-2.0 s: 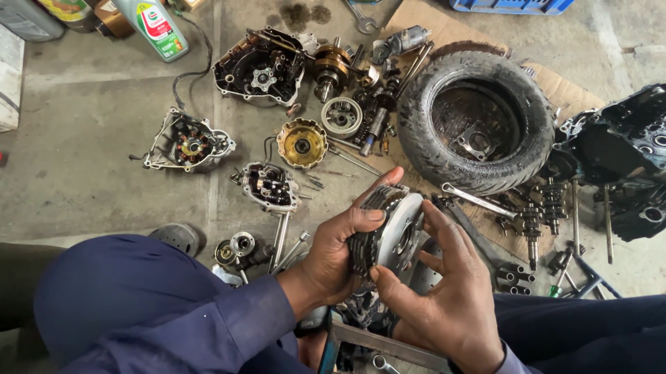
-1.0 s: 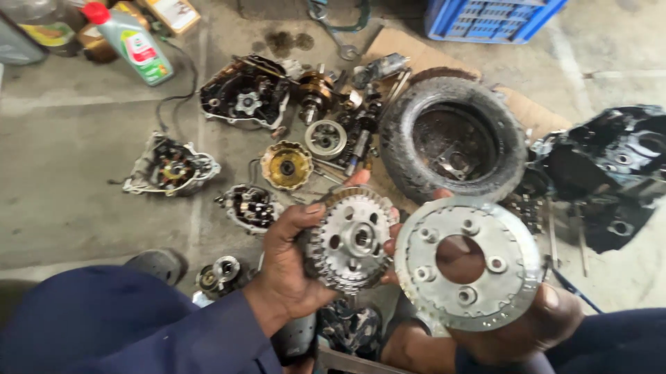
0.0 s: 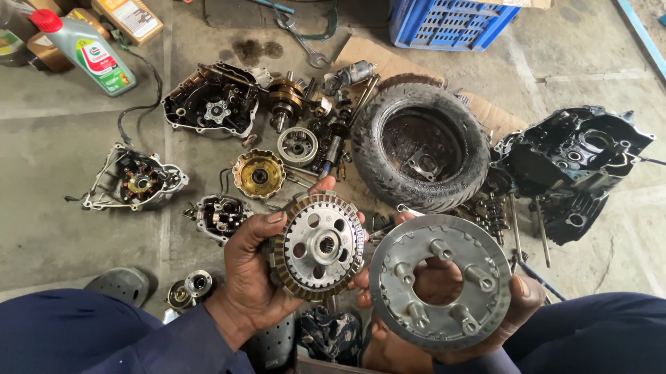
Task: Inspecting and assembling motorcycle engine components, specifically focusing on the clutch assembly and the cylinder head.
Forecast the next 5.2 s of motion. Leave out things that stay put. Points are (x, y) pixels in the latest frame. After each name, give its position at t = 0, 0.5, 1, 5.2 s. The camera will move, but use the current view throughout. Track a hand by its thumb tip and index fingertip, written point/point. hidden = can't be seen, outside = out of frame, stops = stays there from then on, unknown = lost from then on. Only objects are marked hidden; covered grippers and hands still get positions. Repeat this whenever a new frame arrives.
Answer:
clutch hub with friction plates: (319, 245) (319, 244) (314, 241) (328, 165)
silver clutch pressure plate: (439, 282) (439, 278) (452, 258) hidden
left hand: (275, 216)/(334, 177) (275, 213)/(332, 178) (269, 211)/(329, 175) (289, 119)/(354, 110)
right hand: (528, 279)/(402, 222) (524, 275)/(400, 220) (532, 255)/(413, 201) unknown

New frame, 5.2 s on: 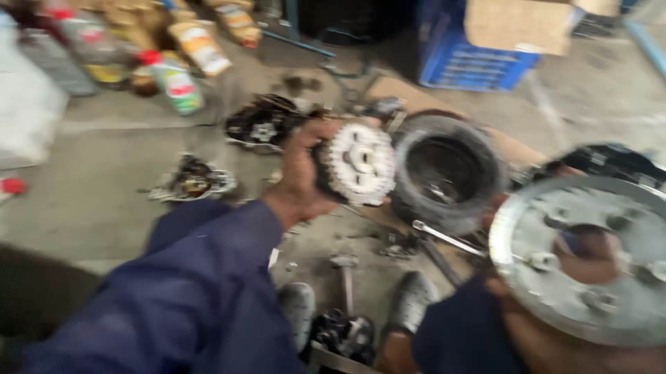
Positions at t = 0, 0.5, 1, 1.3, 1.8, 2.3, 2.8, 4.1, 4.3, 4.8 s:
clutch hub with friction plates: (356, 163) (360, 162) (366, 151) (373, 159) (379, 161) (374, 152) (367, 148) (348, 129) (348, 129) (356, 129)
silver clutch pressure plate: hidden hidden (527, 221) (574, 235) (587, 236) (577, 252) (561, 255) (463, 122) (477, 126) (487, 118)
left hand: (329, 124)/(380, 122) (332, 121)/(383, 122) (335, 116)/(375, 121) (344, 118)/(397, 120) (349, 119)/(400, 120) (341, 113)/(394, 109) (333, 104)/(390, 103) (315, 89)/(370, 90) (314, 80)/(369, 85) (324, 82)/(382, 86)

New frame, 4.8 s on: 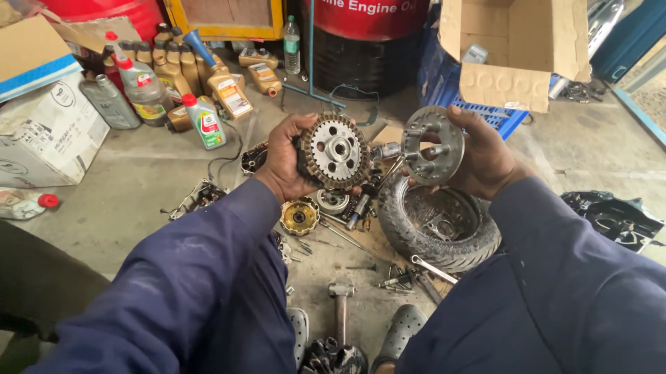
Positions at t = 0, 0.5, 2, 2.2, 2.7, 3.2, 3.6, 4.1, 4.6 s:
clutch hub with friction plates: (334, 150) (332, 140) (320, 133) (326, 142) (325, 144) (327, 144) (321, 139) (326, 150) (326, 154)
silver clutch pressure plate: (433, 145) (431, 137) (420, 89) (424, 91) (420, 112) (410, 101) (404, 102) (404, 125) (409, 138)
left hand: (311, 115)/(354, 120) (302, 107)/(352, 110) (276, 105)/(340, 97) (282, 116)/(338, 110) (284, 123)/(334, 120) (284, 117)/(339, 116) (277, 109)/(344, 104) (290, 119)/(351, 120) (294, 118)/(356, 124)
right hand: (455, 110)/(415, 121) (459, 100)/(414, 112) (474, 51)/(411, 65) (467, 65)/(411, 72) (412, 99)/(400, 105) (425, 74)/(389, 82) (462, 71)/(380, 86) (460, 92)/(388, 106) (454, 109)/(392, 115)

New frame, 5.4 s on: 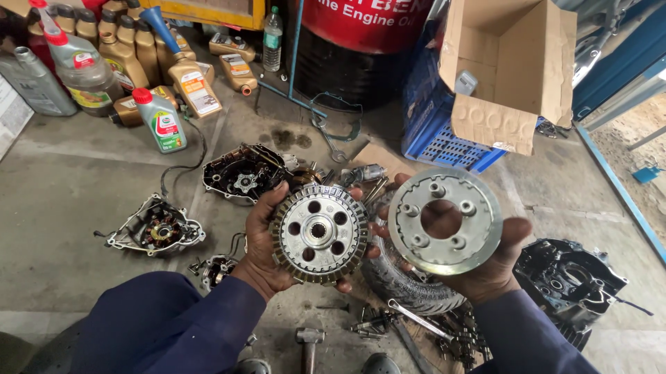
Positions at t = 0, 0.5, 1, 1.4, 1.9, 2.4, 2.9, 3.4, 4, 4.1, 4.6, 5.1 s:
clutch hub with friction plates: (318, 232) (327, 235) (327, 230) (324, 226) (321, 225) (321, 225) (322, 219) (321, 216) (319, 217) stops
silver clutch pressure plate: (444, 220) (451, 220) (434, 210) (427, 206) (418, 204) (416, 208) (417, 204) (418, 202) (406, 203) stops
left hand: (278, 180)/(360, 194) (290, 182)/(366, 200) (292, 181)/(365, 193) (289, 182)/(358, 194) (283, 185)/(354, 194) (285, 186)/(353, 195) (281, 183)/(341, 192) (283, 183)/(337, 191) (283, 186)/(335, 193) (284, 186)/(332, 192) (284, 181)/(335, 192) (282, 178)/(330, 191)
right hand: (537, 233)/(404, 184) (533, 190)/(398, 187) (506, 181)/(401, 183) (495, 180)/(391, 182) (484, 183)/(408, 196) (479, 185)/(391, 186) (479, 186)/(393, 182) (478, 187)/(393, 182) (461, 187)/(386, 187) (461, 189)/(390, 184) (462, 183)/(391, 176) (465, 180)/(388, 189)

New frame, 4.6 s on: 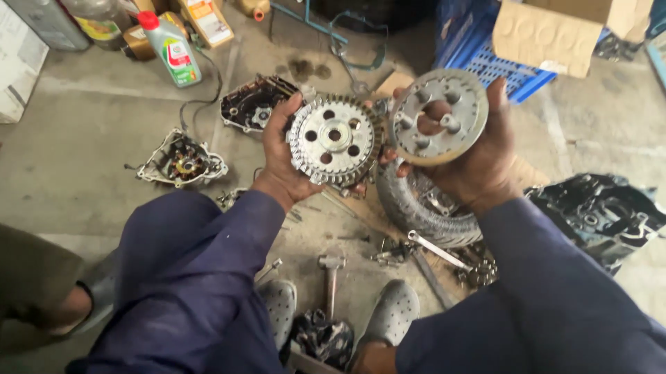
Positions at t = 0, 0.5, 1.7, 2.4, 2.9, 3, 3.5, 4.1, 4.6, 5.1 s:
clutch hub with friction plates: (333, 138) (331, 136) (331, 140) (334, 140) (333, 141) (334, 141) (334, 140) (336, 141) (331, 137) (340, 155)
silver clutch pressure plate: (438, 117) (434, 114) (438, 115) (439, 115) (439, 116) (440, 116) (439, 116) (440, 117) (450, 105) (382, 152)
left hand: (292, 94)/(353, 107) (290, 92)/(347, 106) (294, 93)/(360, 105) (295, 93)/(358, 108) (297, 96)/(357, 107) (297, 95)/(358, 106) (298, 95)/(358, 108) (299, 95)/(361, 107) (287, 91)/(343, 103) (316, 110)/(348, 113)
right hand: (510, 82)/(419, 85) (514, 77)/(414, 100) (521, 73)/(411, 96) (524, 71)/(407, 87) (521, 73)/(409, 87) (520, 72)/(407, 88) (519, 76)/(423, 88) (523, 72)/(405, 90) (513, 79)/(438, 73) (371, 207)/(392, 91)

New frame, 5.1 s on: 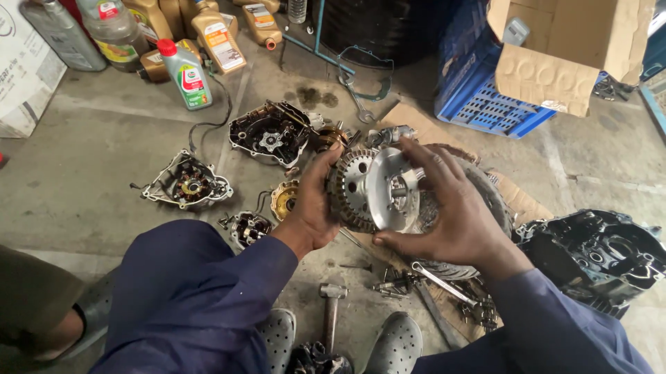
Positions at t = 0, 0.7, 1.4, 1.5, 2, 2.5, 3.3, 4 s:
clutch hub with friction plates: (354, 189) (355, 196) (358, 200) (358, 201) (358, 203) (350, 195) (355, 204) (394, 202)
silver clutch pressure plate: (395, 190) (386, 194) (379, 198) (378, 199) (375, 201) (373, 192) (360, 187) (394, 202)
left hand: (334, 146)/(363, 151) (346, 159)/(367, 157) (355, 162)/(388, 168) (355, 161)/(387, 167) (353, 164)/(385, 169) (335, 152)/(363, 153) (334, 169)/(365, 175) (363, 196)/(373, 210)
right hand: (383, 242)/(407, 135) (376, 243)/(384, 149) (370, 238)/(386, 153) (370, 240)/(384, 155) (366, 240)/(385, 161) (376, 235)/(386, 161) (375, 236)/(374, 190) (423, 200)/(414, 206)

